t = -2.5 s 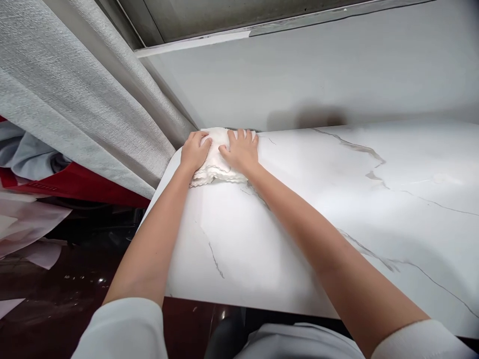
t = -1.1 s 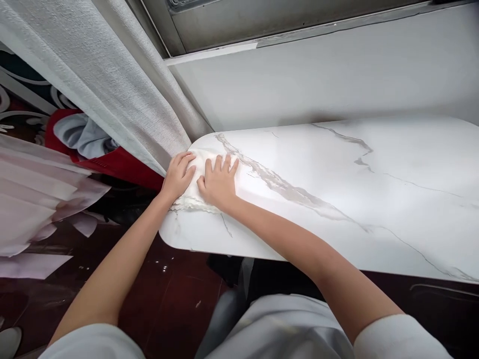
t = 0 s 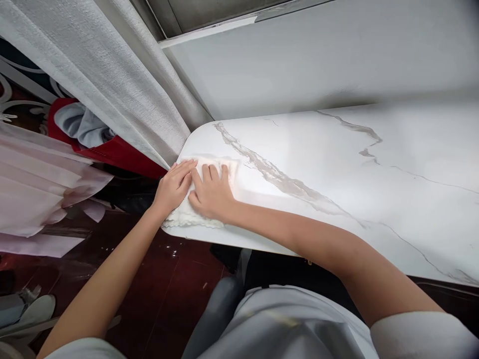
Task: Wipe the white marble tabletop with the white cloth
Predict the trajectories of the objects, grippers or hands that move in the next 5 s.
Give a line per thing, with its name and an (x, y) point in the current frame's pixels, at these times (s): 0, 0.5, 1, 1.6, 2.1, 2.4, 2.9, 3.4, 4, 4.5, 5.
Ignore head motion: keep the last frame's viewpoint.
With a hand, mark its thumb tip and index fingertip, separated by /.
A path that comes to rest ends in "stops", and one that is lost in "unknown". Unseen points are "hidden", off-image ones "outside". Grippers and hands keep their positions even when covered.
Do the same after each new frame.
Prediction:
white cloth: (198, 193) (213, 148) (226, 133) (234, 138) (218, 183) (223, 214) (251, 227) (254, 183) (266, 133) (282, 126) (292, 140)
left hand: (190, 174)/(199, 163) (199, 134)/(202, 141) (214, 116)/(219, 116) (227, 124)/(226, 116) (213, 169)/(212, 154) (213, 201)/(217, 177) (241, 212)/(244, 185) (246, 164)/(248, 152) (260, 118)/(265, 114) (276, 109)/(277, 109) (288, 124)/(287, 116)
right hand: (192, 189)/(195, 170) (210, 139)/(212, 134) (224, 122)/(225, 117) (232, 130)/(235, 122) (217, 177)/(220, 162) (214, 214)/(216, 190) (246, 231)/(241, 202) (252, 175)/(249, 154) (268, 123)/(264, 115) (285, 114)/(280, 107) (297, 130)/(292, 119)

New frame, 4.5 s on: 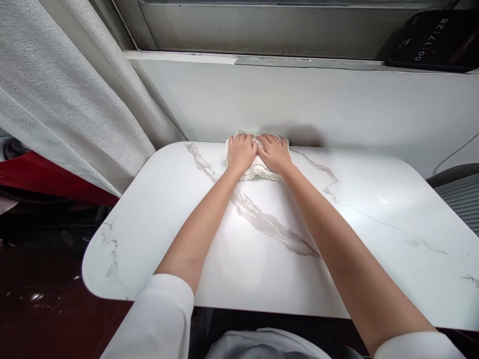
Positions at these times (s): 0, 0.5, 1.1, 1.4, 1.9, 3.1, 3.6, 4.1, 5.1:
white cloth: (257, 157) (266, 172) (287, 232) (313, 275) (330, 260) (324, 167) (344, 196) (383, 264) (427, 242)
left hand: (252, 141)/(253, 139) (263, 157)/(262, 149) (287, 222)/(282, 197) (309, 256)/(301, 230) (340, 244)/(335, 216) (327, 150)/(319, 147) (350, 180)/(340, 166) (397, 252)/(386, 219) (446, 230)/(437, 203)
right hand: (260, 147)/(256, 139) (271, 164)/(267, 152) (292, 226)/(282, 199) (314, 262)/(298, 224) (340, 239)/(329, 209) (335, 153)/(325, 144) (359, 182)/(343, 168) (396, 251)/(382, 219) unknown

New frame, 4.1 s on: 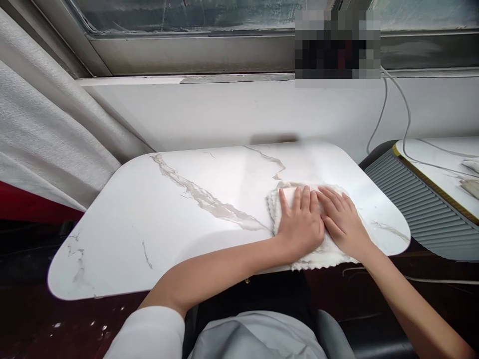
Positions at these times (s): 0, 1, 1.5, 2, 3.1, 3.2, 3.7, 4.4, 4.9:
white cloth: (314, 225) (347, 203) (327, 168) (320, 157) (361, 209) (368, 216) (356, 236) (315, 198) (299, 167)
left hand: (320, 214)/(314, 191) (354, 191)/(350, 173) (331, 156)/(328, 150) (322, 144)/(322, 140) (374, 198)/(363, 183) (381, 207)/(370, 190) (370, 233)/(361, 208) (319, 190)/(318, 178) (300, 157)/(303, 153)

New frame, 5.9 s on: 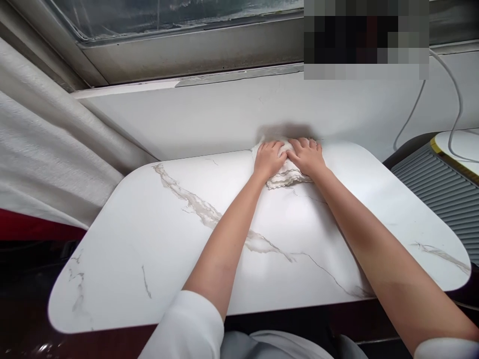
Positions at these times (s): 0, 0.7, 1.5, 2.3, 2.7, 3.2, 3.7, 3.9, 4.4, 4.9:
white cloth: (286, 164) (289, 206) (259, 261) (244, 176) (242, 168) (233, 163) (218, 170) (215, 179) (208, 237) (175, 290)
left hand: (283, 151)/(285, 146) (287, 191)/(287, 179) (257, 245)/(262, 221) (234, 162)/(240, 158) (236, 154)/(238, 149) (225, 150)/(227, 145) (210, 160)/(212, 153) (211, 169)/(213, 160) (200, 224)/(205, 206) (164, 271)/(176, 241)
right hand: (288, 151)/(288, 142) (293, 189)/(294, 172) (265, 245)/(268, 215) (246, 166)/(248, 158) (244, 156)/(247, 151) (231, 150)/(236, 148) (217, 160)/(222, 155) (217, 169)/(222, 161) (211, 228)/(209, 209) (173, 297)/(156, 274)

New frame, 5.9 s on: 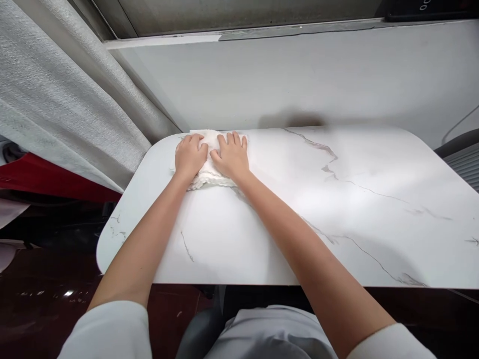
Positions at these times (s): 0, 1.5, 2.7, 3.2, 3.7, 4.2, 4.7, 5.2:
white cloth: (210, 160) (172, 158) (141, 260) (155, 208) (179, 161) (203, 148) (209, 153) (203, 189)
left hand: (202, 145)/(206, 139) (164, 143)/(167, 136) (125, 237)/(134, 210) (150, 188)/(153, 177) (173, 145)/(176, 139) (195, 131)/(197, 127) (204, 141)/(205, 133) (195, 178)/(196, 164)
right hand: (215, 150)/(218, 142) (172, 157)/(179, 138) (122, 283)/(132, 236) (151, 195)/(152, 180) (180, 147)/(179, 146) (204, 132)/(202, 133) (211, 144)/(208, 133) (201, 181)/(199, 164)

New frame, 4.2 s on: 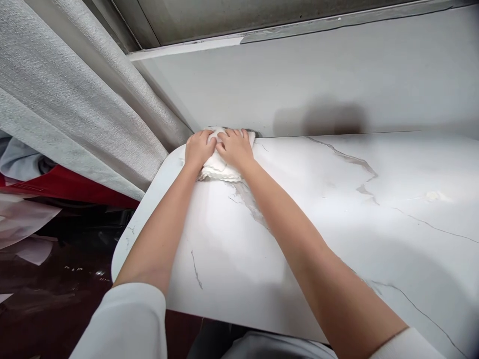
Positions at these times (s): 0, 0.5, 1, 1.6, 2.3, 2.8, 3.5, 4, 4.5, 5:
white cloth: (219, 156) (225, 163) (217, 203) (215, 272) (267, 230) (260, 171) (292, 151) (308, 158) (314, 210) (349, 285)
left hand: (212, 138)/(214, 133) (220, 149)/(221, 141) (209, 191)/(211, 175) (207, 257)/(209, 226) (264, 214)/(268, 192) (255, 154)/(263, 148) (287, 134)/(290, 132) (303, 143)/(305, 137) (320, 199)/(310, 176) (355, 273)/(331, 232)
right hand: (221, 141)/(219, 141) (227, 154)/(225, 141) (215, 196)/(214, 176) (213, 270)/(209, 233) (271, 222)/(265, 195) (264, 158)/(264, 145) (301, 134)/(292, 129) (317, 145)/(308, 134) (330, 196)/(317, 177) (366, 266)/(340, 231)

